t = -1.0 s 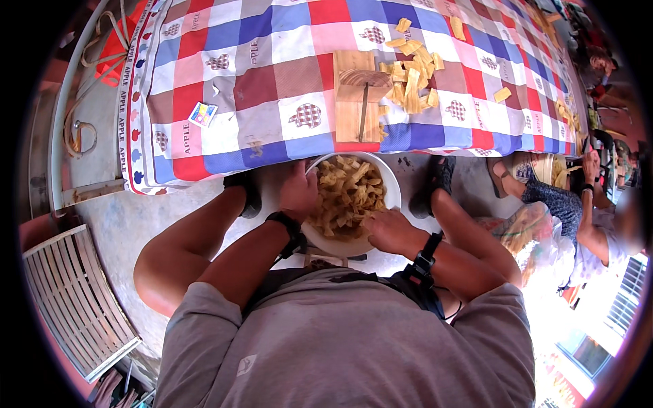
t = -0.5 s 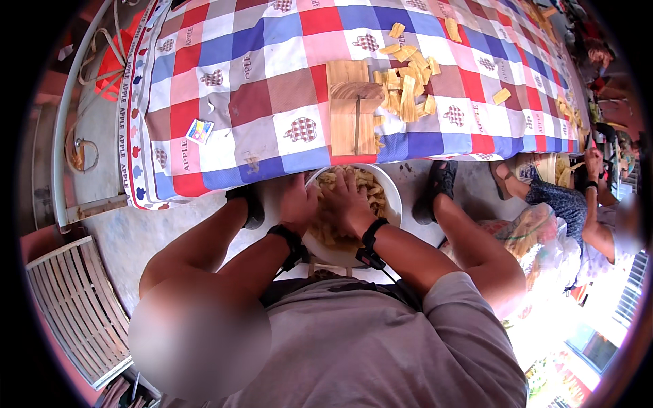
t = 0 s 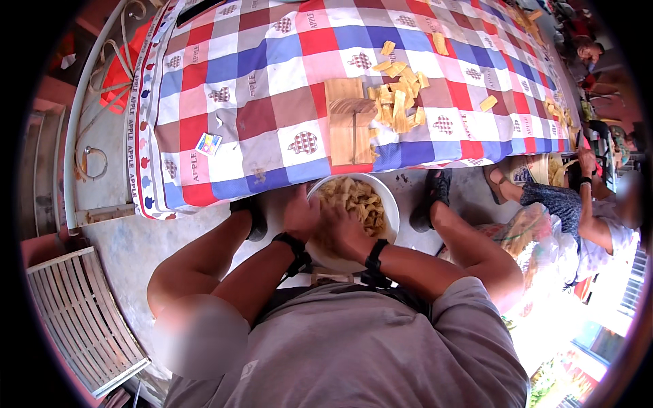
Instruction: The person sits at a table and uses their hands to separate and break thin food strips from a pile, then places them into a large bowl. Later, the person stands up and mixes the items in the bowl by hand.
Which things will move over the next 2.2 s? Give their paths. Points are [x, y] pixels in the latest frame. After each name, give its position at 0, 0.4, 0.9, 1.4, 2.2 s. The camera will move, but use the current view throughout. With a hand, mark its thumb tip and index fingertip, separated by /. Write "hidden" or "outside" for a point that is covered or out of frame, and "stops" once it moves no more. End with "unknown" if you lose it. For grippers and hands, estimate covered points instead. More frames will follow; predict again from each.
pile of yellow food strips: [352, 209] [345, 215] [349, 222] stops
large clear plastic bag of food strips: [531, 250] [531, 250] [531, 250] [531, 250] [521, 268]
left hand: [314, 196]/[308, 184] [313, 193]/[304, 180] [313, 206]/[307, 187] [248, 155]/[254, 141] [270, 145]/[278, 136]
right hand: [326, 236]/[320, 219] [358, 246]/[355, 239] [434, 273]/[434, 250] [515, 283]/[523, 273] [519, 295]/[518, 294]

